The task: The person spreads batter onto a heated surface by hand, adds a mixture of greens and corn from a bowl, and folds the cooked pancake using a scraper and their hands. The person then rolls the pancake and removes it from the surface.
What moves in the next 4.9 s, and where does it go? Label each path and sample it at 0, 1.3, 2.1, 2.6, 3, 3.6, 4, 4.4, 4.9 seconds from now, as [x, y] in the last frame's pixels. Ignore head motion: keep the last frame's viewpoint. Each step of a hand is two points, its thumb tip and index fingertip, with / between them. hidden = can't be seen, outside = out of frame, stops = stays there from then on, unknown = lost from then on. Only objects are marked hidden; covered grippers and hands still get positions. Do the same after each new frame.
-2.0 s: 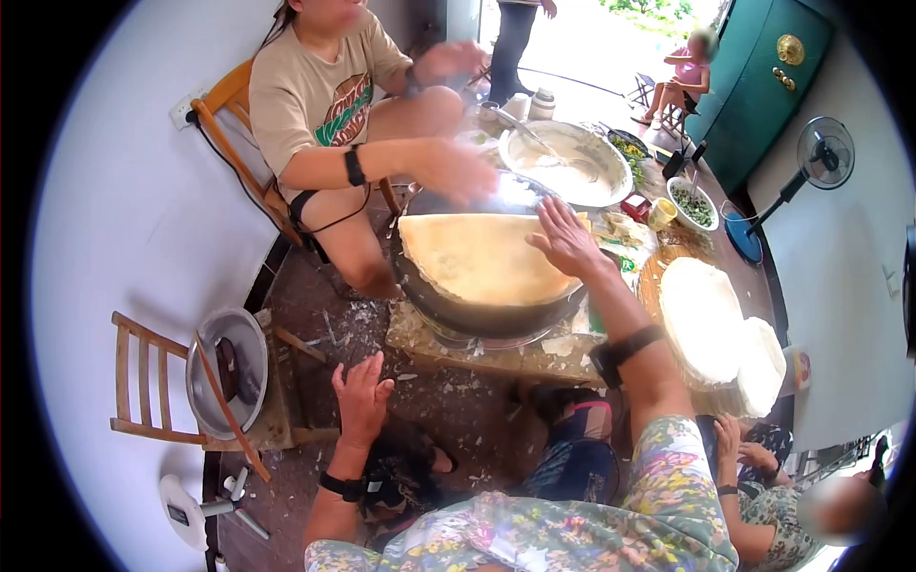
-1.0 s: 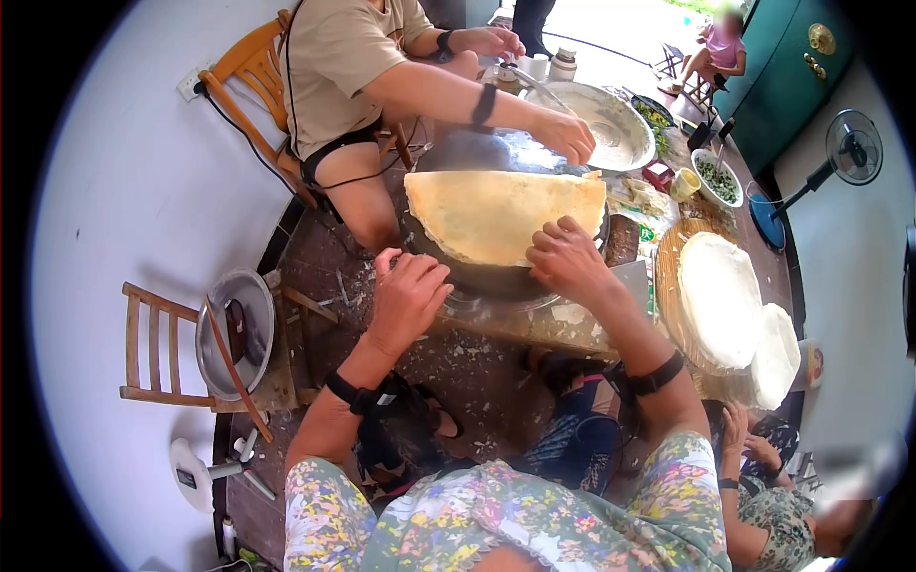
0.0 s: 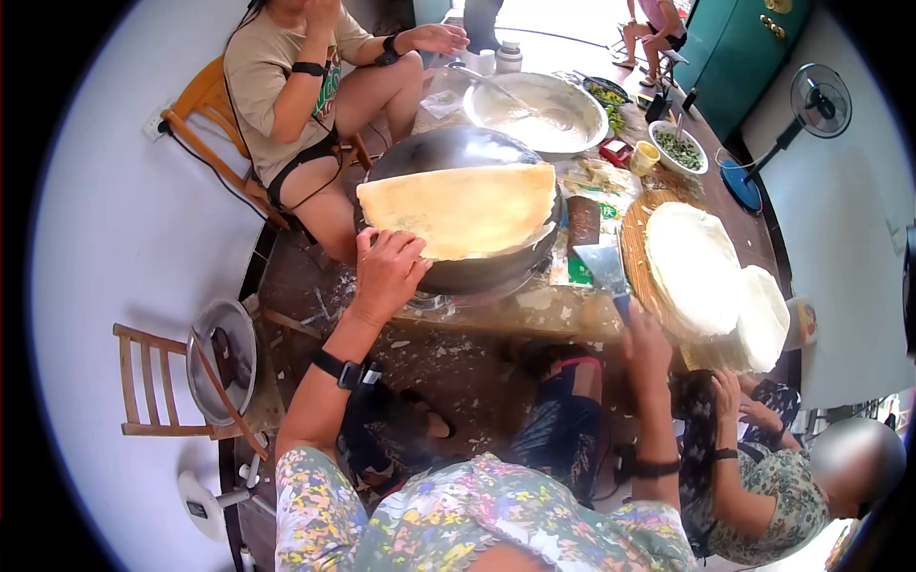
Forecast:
yellow filled pancake: [461, 210] [456, 200] [464, 192] [469, 190] [477, 193] [477, 185] [464, 191] [461, 183] [424, 177]
metal scraper with blue handle: [608, 275] [516, 274] [506, 241] [507, 217] [528, 202] [532, 219] [523, 212] [519, 210] [442, 213]
left hand: [425, 260]/[422, 245] [432, 235]/[431, 228] [422, 206]/[418, 192] [428, 198]/[431, 191] [432, 191]/[441, 174] [471, 237]/[463, 200] [453, 228]/[442, 194] [451, 212]/[436, 188] [467, 268]/[479, 266]
right hand: [626, 329]/[633, 302] [565, 328]/[563, 296] [582, 292]/[555, 267] [575, 256]/[561, 230] [595, 233]/[584, 211] [588, 264]/[582, 241] [582, 263]/[576, 237] [569, 254]/[566, 228] [483, 304]/[483, 272]

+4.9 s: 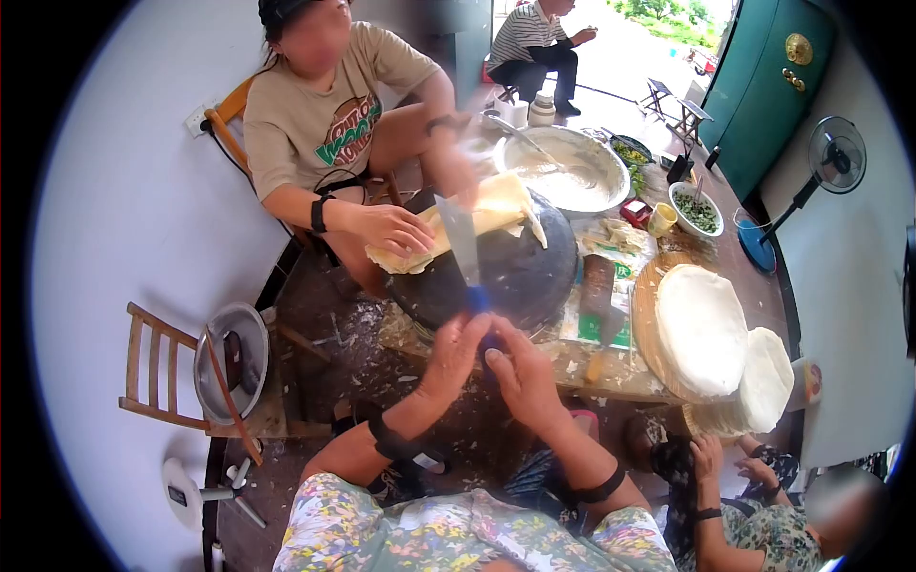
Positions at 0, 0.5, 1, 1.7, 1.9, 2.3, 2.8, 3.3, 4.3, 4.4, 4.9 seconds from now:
yellow filled pancake: [455, 222] [455, 222] [438, 232] [442, 232] [441, 233] [434, 232] [432, 228] [436, 240] [426, 233] stops
metal scraper with blue handle: [467, 265] [346, 270] [342, 223] [386, 219] [391, 216] [392, 217] [389, 213] [388, 220] [323, 274] [322, 277] [303, 281]
left hand: [483, 316]/[494, 315] [305, 317]/[307, 280] [300, 221]/[322, 206] [356, 196]/[362, 198] [369, 191]/[374, 194] [369, 191]/[375, 190] [365, 191]/[369, 190] [358, 201]/[380, 203] [288, 287]/[298, 265] [285, 292]/[295, 269] [267, 303]/[273, 276]
right hand: [494, 350]/[497, 321] [490, 278]/[482, 265] [467, 237]/[449, 230] [473, 235]/[448, 225] [473, 235]/[449, 225] [464, 230]/[449, 227] [454, 204]/[447, 207] [450, 203]/[438, 204] [400, 253]/[423, 217] stops

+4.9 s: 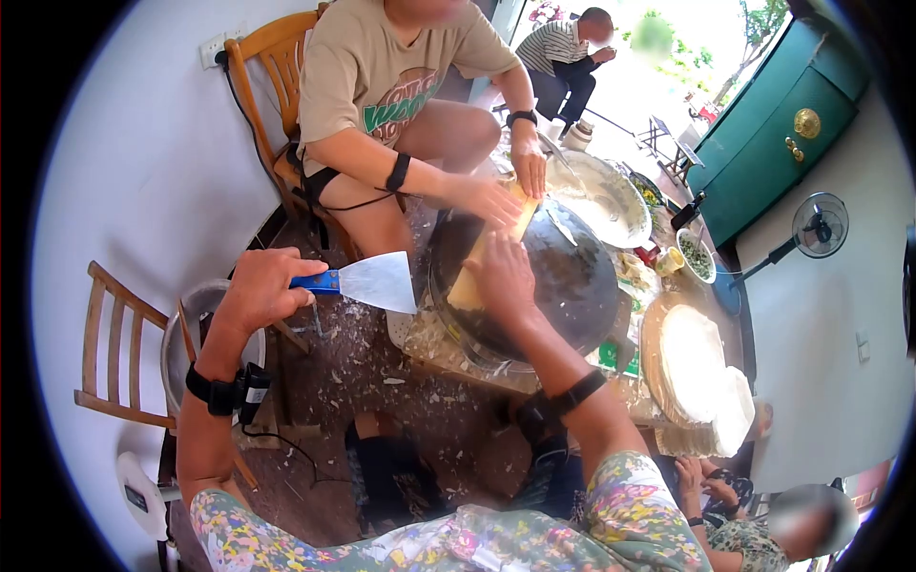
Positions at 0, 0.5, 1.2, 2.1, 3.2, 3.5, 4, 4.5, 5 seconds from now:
metal scraper with blue handle: [362, 280] [360, 271] [475, 272] [415, 316] [368, 340] [372, 341] [367, 342] [377, 353] [444, 411]
left hand: [307, 302]/[318, 267] [304, 299]/[313, 259] [427, 299]/[440, 266] [386, 374]/[377, 342] [349, 396]/[333, 371] [352, 396]/[338, 373] [347, 395]/[333, 373] [355, 410]/[341, 383] [420, 473]/[408, 443]
right hand: [462, 265]/[497, 228] [457, 270]/[485, 237] [603, 294]/[606, 281] [573, 231]/[571, 228] [530, 172]/[531, 176] [534, 172]/[529, 173] [530, 185]/[520, 175] [502, 248]/[513, 207] [520, 431]/[526, 398]

